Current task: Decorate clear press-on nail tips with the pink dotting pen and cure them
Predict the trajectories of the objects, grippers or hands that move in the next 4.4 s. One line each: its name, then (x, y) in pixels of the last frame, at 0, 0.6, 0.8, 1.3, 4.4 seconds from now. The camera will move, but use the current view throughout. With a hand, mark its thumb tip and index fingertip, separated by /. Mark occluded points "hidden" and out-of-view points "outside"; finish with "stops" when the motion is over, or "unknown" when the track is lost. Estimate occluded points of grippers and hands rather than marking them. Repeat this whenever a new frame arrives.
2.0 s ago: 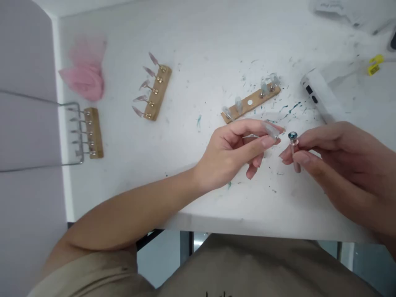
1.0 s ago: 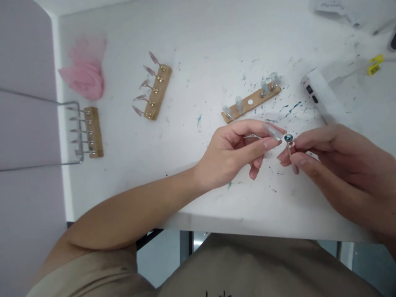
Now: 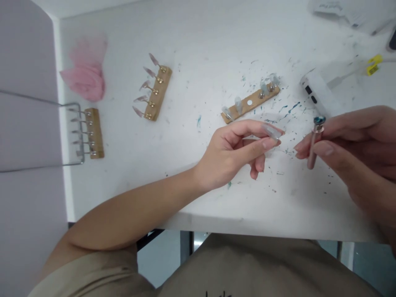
pink metal dotting pen with teal tip: (315, 143) (300, 153) (296, 156) (297, 152) hidden
left hand: (285, 145)/(275, 141) (291, 151)/(274, 141) (293, 151)/(272, 141) (292, 158)/(275, 144) (301, 151)/(281, 141)
right hand: (311, 149)/(308, 137) (297, 158)/(289, 154) (295, 159)/(287, 157) (295, 155)/(285, 150) unknown

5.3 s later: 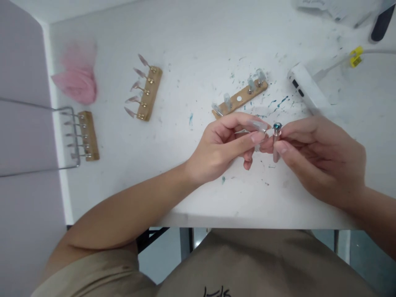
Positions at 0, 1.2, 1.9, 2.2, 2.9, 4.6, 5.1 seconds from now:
pink metal dotting pen with teal tip: (277, 143) (276, 143) (272, 149) (272, 149) (272, 150) hidden (344, 94)
clear nail tip on metal holder: (259, 125) (260, 126) (262, 125) (262, 125) (262, 125) (262, 133) (263, 132)
left hand: (274, 133)/(263, 132) (271, 135)/(265, 134) (271, 134)/(265, 136) (271, 134)/(264, 136) (271, 135)/(261, 133) (276, 140)/(269, 136) (275, 141)/(269, 137)
right hand: (273, 143)/(271, 144) (275, 143)/(275, 144) (270, 152)/(267, 147) stops

